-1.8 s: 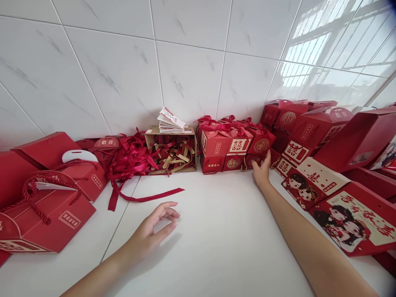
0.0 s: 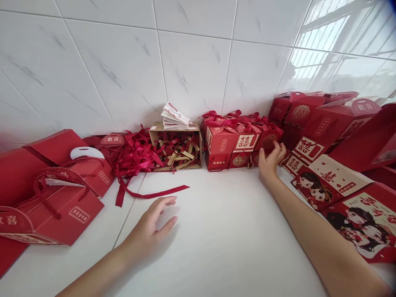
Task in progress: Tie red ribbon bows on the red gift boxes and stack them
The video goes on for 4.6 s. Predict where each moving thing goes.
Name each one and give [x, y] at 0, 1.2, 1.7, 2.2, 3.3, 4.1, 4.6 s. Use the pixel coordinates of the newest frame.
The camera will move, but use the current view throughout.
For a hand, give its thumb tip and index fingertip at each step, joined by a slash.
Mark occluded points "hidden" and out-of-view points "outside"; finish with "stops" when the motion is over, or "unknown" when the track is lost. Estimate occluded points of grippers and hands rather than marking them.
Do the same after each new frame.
red satin ribbon: [153, 195] [244, 174] [259, 183] [276, 194] [256, 234] [255, 240] [253, 240]
small red gift box with rope handles: [53, 213] [53, 213] [58, 216] [157, 246] [204, 228] [191, 237] [192, 234]
left hand: [172, 215]/[174, 201] [161, 221]/[157, 238] [63, 206]/[27, 194] [140, 282]/[160, 233] [195, 266]/[205, 229] [181, 230]/[192, 216] [191, 228]/[199, 219]

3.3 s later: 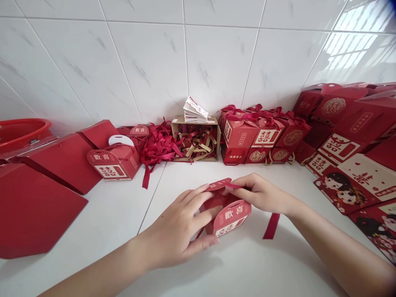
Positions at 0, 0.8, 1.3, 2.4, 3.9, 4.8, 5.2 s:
red satin ribbon: [273, 223] [272, 228] [268, 226] [271, 231] [230, 180] [235, 218] [236, 218]
small red gift box with rope handles: [222, 211] [209, 218] [210, 215] [209, 215] [199, 214] [205, 221] [205, 222]
left hand: [215, 239]/[225, 210] [204, 207]/[213, 197] [212, 207]/[218, 202] [210, 205]/[217, 199] [183, 191]/[178, 190] [191, 194]/[198, 183] [191, 197]/[197, 184]
right hand: [227, 190]/[219, 200] [245, 193]/[234, 194] [252, 195]/[229, 193] [249, 199]/[230, 203] [257, 136]/[248, 153] [202, 189]/[203, 205] [203, 193]/[210, 209]

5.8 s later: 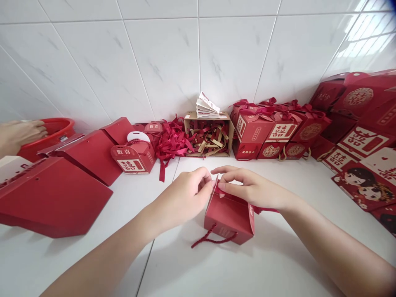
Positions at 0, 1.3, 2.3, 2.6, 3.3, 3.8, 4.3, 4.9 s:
red satin ribbon: [260, 210] [238, 202] [233, 205] [228, 200] [232, 199] [233, 209] [241, 214] [242, 222]
small red gift box with rope handles: [230, 214] [230, 218] [229, 216] [225, 220] stops
left hand: [217, 179]/[209, 192] [211, 197]/[192, 209] [202, 203]/[190, 212] [193, 222]/[193, 231] [176, 169]/[182, 167] [226, 128]/[230, 122] [226, 96]/[237, 98] [253, 154]/[254, 170]
right hand: [219, 186]/[216, 198] [262, 194]/[263, 207] [261, 211]/[266, 221] [268, 232]/[266, 246] [294, 171]/[285, 176] [279, 126]/[262, 133] [307, 111]/[289, 118] [270, 147]/[247, 149]

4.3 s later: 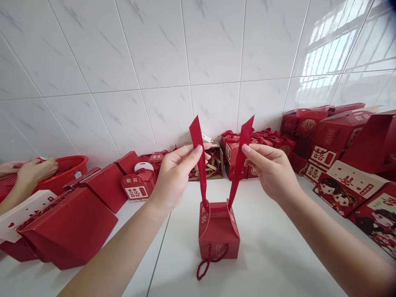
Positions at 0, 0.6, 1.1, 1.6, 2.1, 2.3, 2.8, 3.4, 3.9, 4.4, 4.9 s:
red satin ribbon: [218, 210] [218, 213] [216, 211] [219, 215] [217, 213] [217, 214] [217, 214] [221, 220] [229, 214] [227, 217] [221, 223]
small red gift box with rope handles: [218, 232] [218, 232] [218, 232] [219, 229] [219, 230] [219, 231] [219, 230] [225, 234] [231, 237] [229, 237] [227, 239]
left hand: [202, 145]/[210, 144] [221, 172]/[226, 182] [210, 180]/[220, 192] unknown
right hand: [243, 148]/[239, 151] [225, 168]/[216, 170] [233, 182]/[217, 182] [285, 220]/[288, 223] [228, 238]/[215, 201] [226, 235]/[214, 199] [225, 234]/[225, 198] [253, 226]/[258, 234] [243, 212]/[236, 216] [229, 225]/[233, 226] [243, 228]/[251, 233]

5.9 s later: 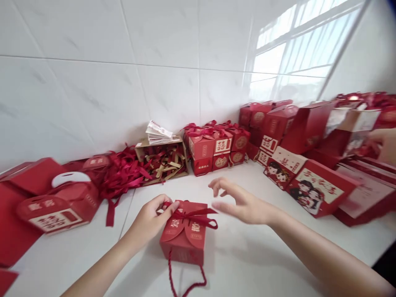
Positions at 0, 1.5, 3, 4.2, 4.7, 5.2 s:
red satin ribbon: [187, 216] [184, 215] [199, 92] [196, 110] stops
small red gift box with rope handles: [186, 232] [190, 233] [198, 105] [199, 124] stops
large red and cream gift box pair: [14, 224] [14, 224] [14, 224] outside outside hidden
left hand: [180, 200]/[171, 211] [180, 215]/[180, 207] [175, 217]/[174, 212] outside outside unknown
right hand: [212, 205]/[214, 201] [192, 217]/[187, 217] [191, 110]/[205, 97] [207, 202]/[206, 186] [207, 201]/[208, 187] [195, 283]/[189, 210]

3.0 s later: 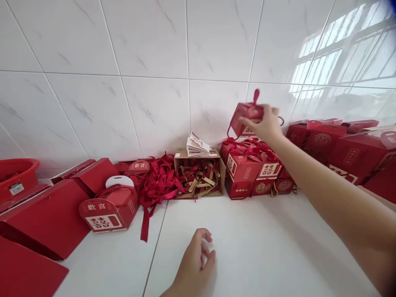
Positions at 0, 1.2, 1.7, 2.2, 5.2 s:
red satin ribbon: [254, 106] [244, 123] stops
small red gift box with rope handles: [249, 120] [245, 139] stops
large red and cream gift box pair: [25, 271] outside outside outside hidden
left hand: [214, 251]/[212, 243] outside outside unknown
right hand: [241, 125]/[258, 110] [252, 240]/[250, 217] [252, 239]/[250, 217] outside/[250, 266] unknown

